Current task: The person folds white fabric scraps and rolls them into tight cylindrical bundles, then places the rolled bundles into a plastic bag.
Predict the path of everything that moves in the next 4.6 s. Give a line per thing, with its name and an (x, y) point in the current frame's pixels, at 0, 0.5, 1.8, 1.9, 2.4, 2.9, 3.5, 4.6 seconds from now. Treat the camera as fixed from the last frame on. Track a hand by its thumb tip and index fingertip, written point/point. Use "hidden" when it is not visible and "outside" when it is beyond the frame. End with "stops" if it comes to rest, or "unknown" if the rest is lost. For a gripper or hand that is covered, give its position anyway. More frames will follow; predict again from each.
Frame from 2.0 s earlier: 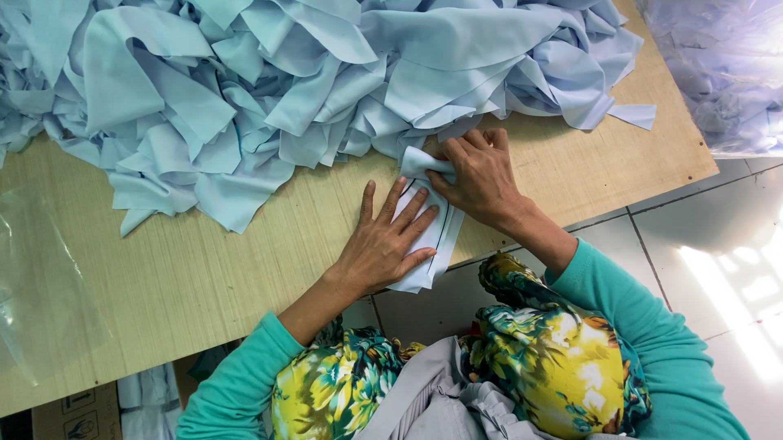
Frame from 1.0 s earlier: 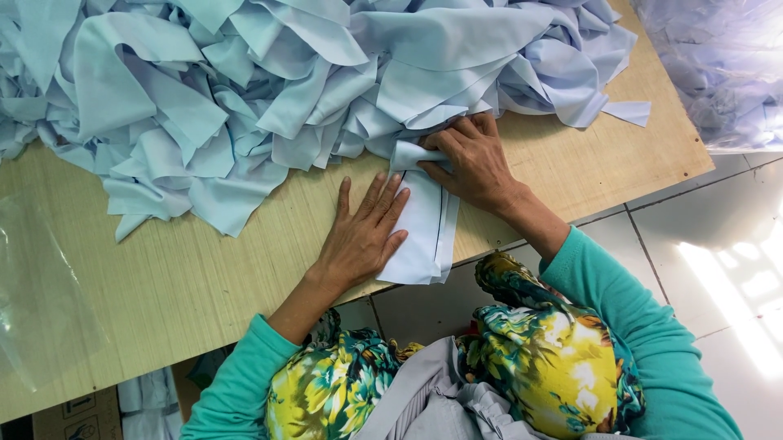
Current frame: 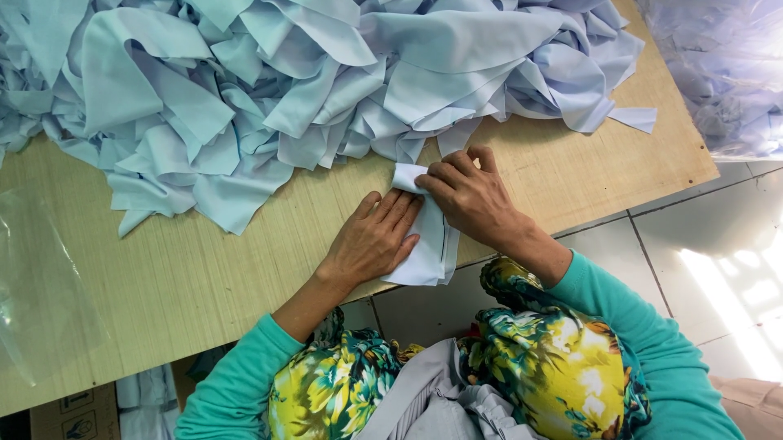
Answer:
left hand: (420, 235)/(421, 201) (438, 240)/(435, 200) (401, 221)/(384, 191) (402, 223)/(388, 196) (397, 217)/(397, 198) (399, 217)/(405, 206) (398, 214)/(404, 205) (401, 193)/(410, 163)

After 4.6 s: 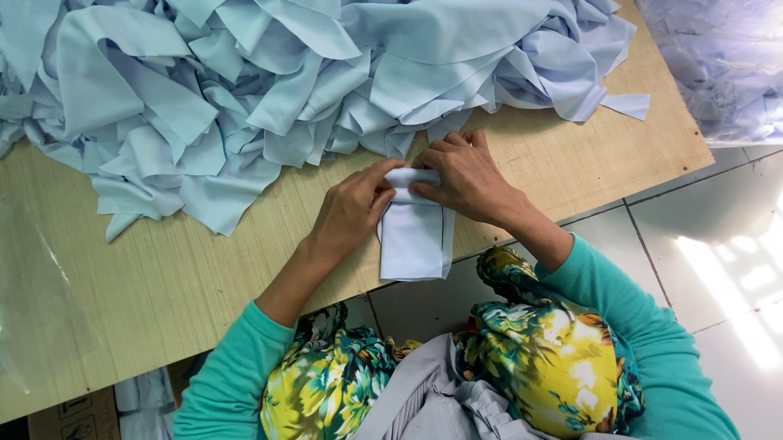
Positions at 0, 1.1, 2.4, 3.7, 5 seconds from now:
left hand: (393, 190)/(401, 159) (395, 193)/(390, 197) (404, 219)/(394, 211) (386, 214)/(394, 199) (397, 241)/(402, 208)
right hand: (414, 187)/(420, 169) (429, 193)/(419, 185) (454, 191)/(440, 182) (437, 212)/(428, 201) (422, 239)/(424, 206)

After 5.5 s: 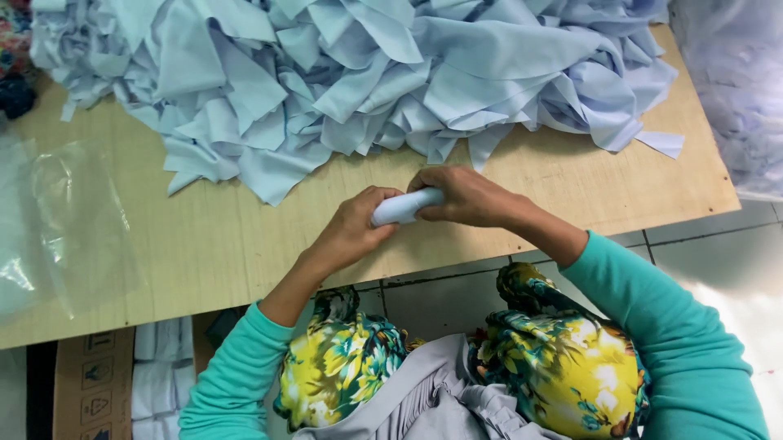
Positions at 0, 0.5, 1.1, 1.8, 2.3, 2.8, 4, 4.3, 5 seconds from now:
rolled white fabric bundle: (406, 207) (206, 202) (217, 211) (227, 210) (224, 203) (220, 204) (265, 240) (264, 241) (270, 235)
clear plastic bag: (83, 226) (83, 226) (83, 226) (130, 213) (137, 213) (149, 226) (154, 279) (156, 280) (153, 269)
left hand: (395, 227)/(401, 196) (235, 214)/(207, 211) (239, 232)/(200, 226) (175, 272)/(171, 259) (180, 263)/(179, 265) (192, 262)/(192, 262) (229, 258)/(201, 235) (245, 258)/(203, 237) (243, 263)/(212, 236)
right hand: (423, 217)/(413, 200) (203, 203)/(202, 144) (224, 219)/(227, 203) (228, 218)/(226, 205) (221, 210)/(221, 196) (220, 209)/(213, 197) (265, 247)/(259, 226) (265, 246)/(261, 226) (267, 241)/(262, 224)

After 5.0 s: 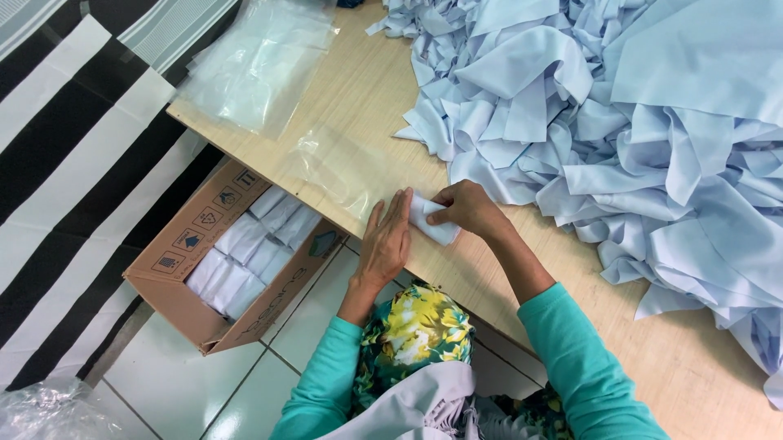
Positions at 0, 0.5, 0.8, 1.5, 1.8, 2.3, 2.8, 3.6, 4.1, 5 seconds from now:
rolled white fabric bundle: (432, 219) (428, 217) (424, 211) (408, 189) (386, 172) (373, 172) (372, 169) (360, 157) (342, 147) (330, 131)
clear plastic bag: (343, 175) (337, 182) (341, 180) (343, 176) (343, 176) (344, 181) (357, 177) (355, 170) (345, 166) (340, 150)
left hand: (407, 226)/(411, 192) (418, 220)/(404, 183) (430, 230)/(418, 190) (429, 226)/(419, 190) (427, 226)/(416, 188) (415, 224)/(417, 200) (410, 197)/(403, 162) (395, 184)/(391, 152) (381, 191)/(390, 154) (373, 167)/(369, 134)
right hand: (428, 222)/(432, 206) (427, 221)/(431, 203) (420, 215)/(426, 193) (430, 210)/(429, 186) (421, 197)/(430, 155) (415, 190)/(429, 150) (420, 198)/(433, 141) (405, 209)/(433, 135) (382, 199)/(410, 125) (373, 177)/(396, 112)

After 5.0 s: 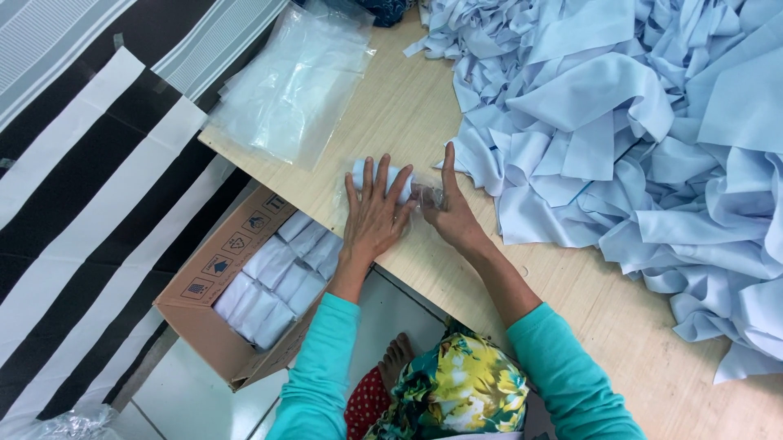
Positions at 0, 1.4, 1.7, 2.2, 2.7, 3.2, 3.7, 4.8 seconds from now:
rolled white fabric bundle: (382, 180) (364, 168) (384, 175) stops
clear plastic bag: (389, 196) (411, 183) (425, 190) (417, 193) stops
tapered white fabric scrap: (746, 104) (746, 104) (746, 104) (746, 104) (746, 104) (746, 104) outside (569, 319)
left hand: (416, 202)/(412, 166) (414, 196)/(392, 152) (437, 204)/(422, 167) (630, 260)/(652, 254) outside outside outside (523, 262)/(517, 240)
right hand: (419, 217)/(445, 146) (531, 296)/(528, 288) (570, 287)/(571, 283) outside outside outside outside (707, 398)/(695, 353)

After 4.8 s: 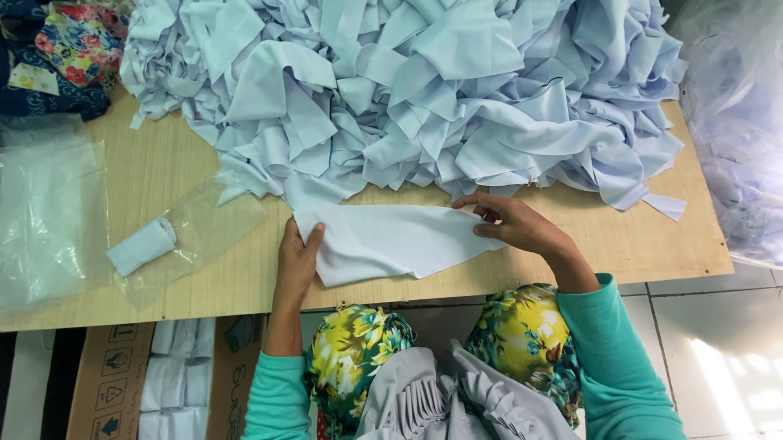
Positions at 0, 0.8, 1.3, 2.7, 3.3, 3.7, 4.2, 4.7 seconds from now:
tapered white fabric scrap: (391, 241) (401, 253) (420, 257) stops
wide white fabric scrap: (471, 43) (471, 43) (471, 43) (539, 103) (524, 156) (532, 125) (471, 145) (422, 241)
left hand: (318, 227)/(310, 213) (330, 262)/(309, 216) (338, 215)/(330, 188) (471, 152)/(460, 145) (525, 167)/(527, 146) (427, 124)/(420, 116) (380, 105)/(378, 112) (333, 214)/(335, 217)
right hand: (480, 229)/(458, 205) (505, 258)/(486, 251) (501, 147)/(504, 134) (665, 70)/(715, 29) (546, 107)/(576, 57) (653, 75)/(687, 53) (606, 97)/(606, 77) (498, 174)/(484, 161)

